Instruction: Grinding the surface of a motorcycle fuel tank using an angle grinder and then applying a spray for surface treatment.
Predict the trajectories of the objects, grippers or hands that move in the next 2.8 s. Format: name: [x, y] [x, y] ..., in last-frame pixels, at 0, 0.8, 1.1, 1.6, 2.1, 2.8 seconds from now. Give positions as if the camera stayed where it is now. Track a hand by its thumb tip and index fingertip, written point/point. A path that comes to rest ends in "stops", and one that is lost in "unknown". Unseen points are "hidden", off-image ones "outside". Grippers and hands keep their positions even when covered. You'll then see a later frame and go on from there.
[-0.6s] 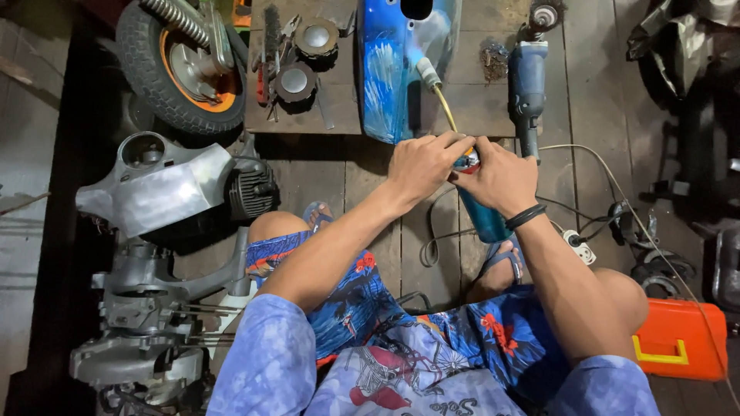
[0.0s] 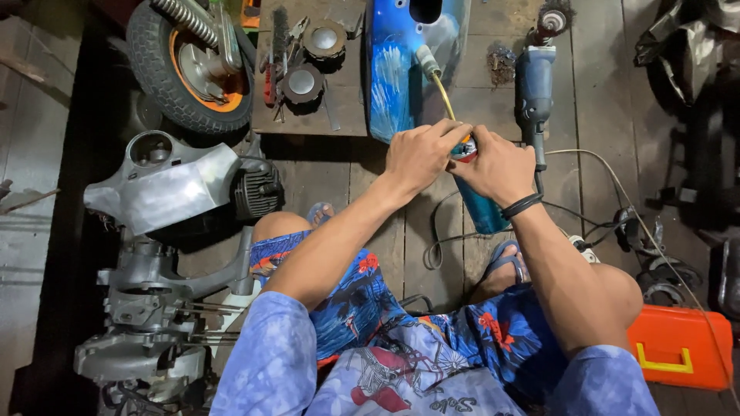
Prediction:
gas torch with blue canister: [465, 151] [463, 168] [466, 191] [466, 218] [472, 222] [469, 199]
left hand: [457, 137]/[464, 123] [449, 157]/[466, 144] [455, 176]/[470, 166] [452, 208]/[459, 202] [460, 209]/[466, 207] [458, 184]/[464, 182]
right hand: [445, 163]/[475, 141] [447, 181]/[474, 159] [455, 203]/[476, 181] [453, 230]/[476, 211] [457, 233]/[482, 217] [457, 212]/[479, 193]

